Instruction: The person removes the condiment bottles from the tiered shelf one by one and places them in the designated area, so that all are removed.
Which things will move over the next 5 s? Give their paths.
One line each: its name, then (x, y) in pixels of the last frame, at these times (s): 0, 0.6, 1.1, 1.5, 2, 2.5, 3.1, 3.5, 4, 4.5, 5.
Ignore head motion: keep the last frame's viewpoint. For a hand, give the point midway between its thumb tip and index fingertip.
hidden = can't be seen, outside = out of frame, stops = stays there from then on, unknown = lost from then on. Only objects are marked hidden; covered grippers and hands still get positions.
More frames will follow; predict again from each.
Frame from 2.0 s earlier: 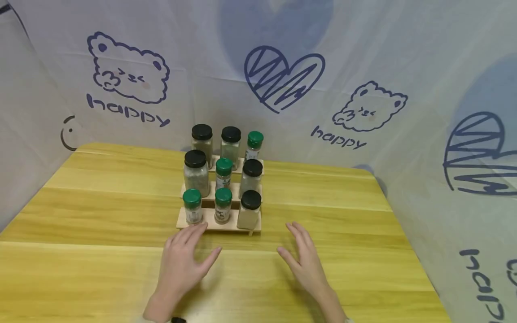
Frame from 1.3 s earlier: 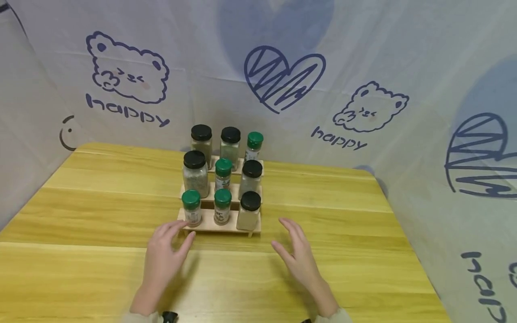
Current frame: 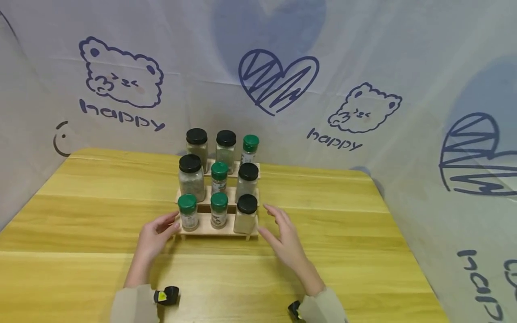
small square spice jar with black lid: (246, 214) (246, 214) (246, 214) (247, 215) (264, 215) (278, 209) (277, 197) (271, 189) stops
right hand: (259, 213) (251, 207) (244, 207) (246, 207) (266, 206) (278, 200) (276, 188) (271, 182) stops

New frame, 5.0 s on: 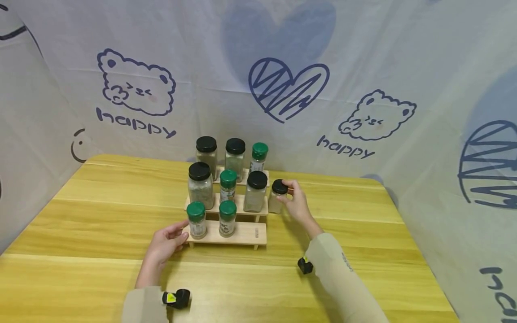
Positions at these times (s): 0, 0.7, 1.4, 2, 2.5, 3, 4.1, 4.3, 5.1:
right hand: (277, 188) (277, 187) (286, 191) (285, 202) (276, 209) (262, 216) (233, 211) (230, 209) (226, 211)

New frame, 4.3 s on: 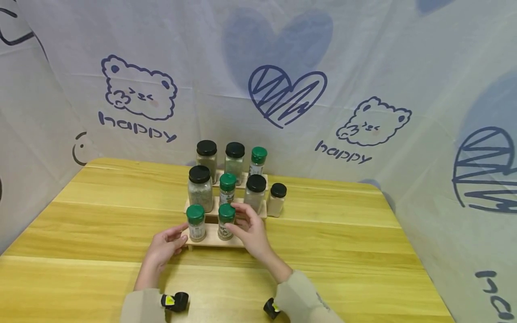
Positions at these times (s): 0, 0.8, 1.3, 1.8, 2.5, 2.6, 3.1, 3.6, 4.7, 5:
spice shaker with green cap: (226, 222) (226, 223) (232, 226) (245, 227) (266, 225) (271, 224) (283, 221) (289, 214) (292, 204) (290, 204)
right hand: (229, 211) (226, 213) (232, 214) (246, 216) (267, 214) (271, 213) (283, 210) (289, 203) (291, 195) (289, 194)

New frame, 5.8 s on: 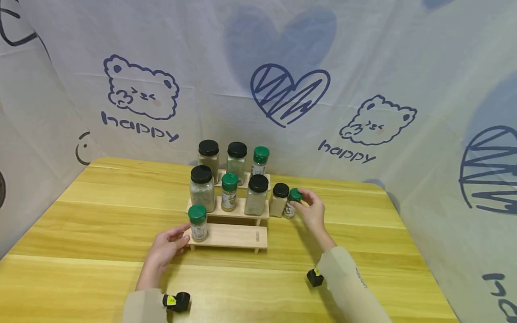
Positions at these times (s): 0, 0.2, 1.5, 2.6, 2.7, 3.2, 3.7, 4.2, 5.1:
right hand: (291, 194) (292, 194) (293, 211) (265, 219) (262, 219) (247, 218) (233, 219) (218, 215) (198, 214)

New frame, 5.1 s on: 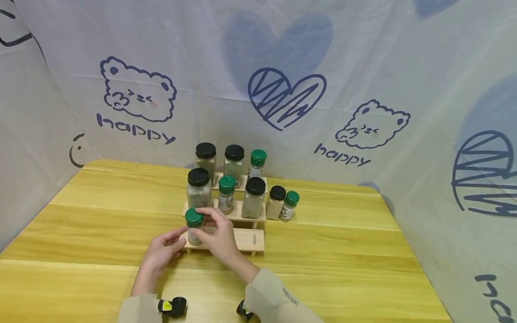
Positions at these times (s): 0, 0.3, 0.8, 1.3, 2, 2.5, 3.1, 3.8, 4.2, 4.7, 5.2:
spice shaker with green cap: (195, 226) (194, 227) (199, 227) (210, 228) (229, 229) (240, 230) (265, 229) (290, 228) (296, 226) (301, 219) (304, 212)
right hand: (195, 217) (194, 217) (199, 216) (209, 217) (229, 218) (241, 218) (267, 217) (291, 218) (297, 215) (301, 208) (302, 202)

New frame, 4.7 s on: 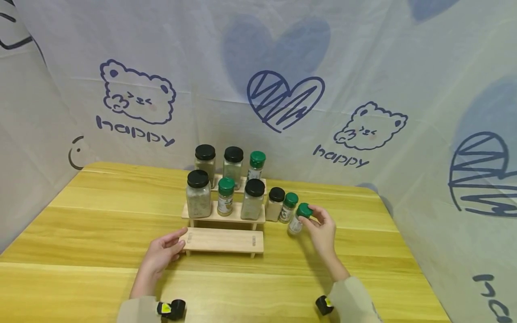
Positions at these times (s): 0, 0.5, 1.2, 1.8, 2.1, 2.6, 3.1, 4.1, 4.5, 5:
spice shaker with green cap: (300, 220) (303, 213) (301, 211) stops
right hand: (300, 209) (301, 203) (300, 202) (300, 200) (300, 200) (302, 202) (303, 208) (288, 214) (280, 212) (271, 205)

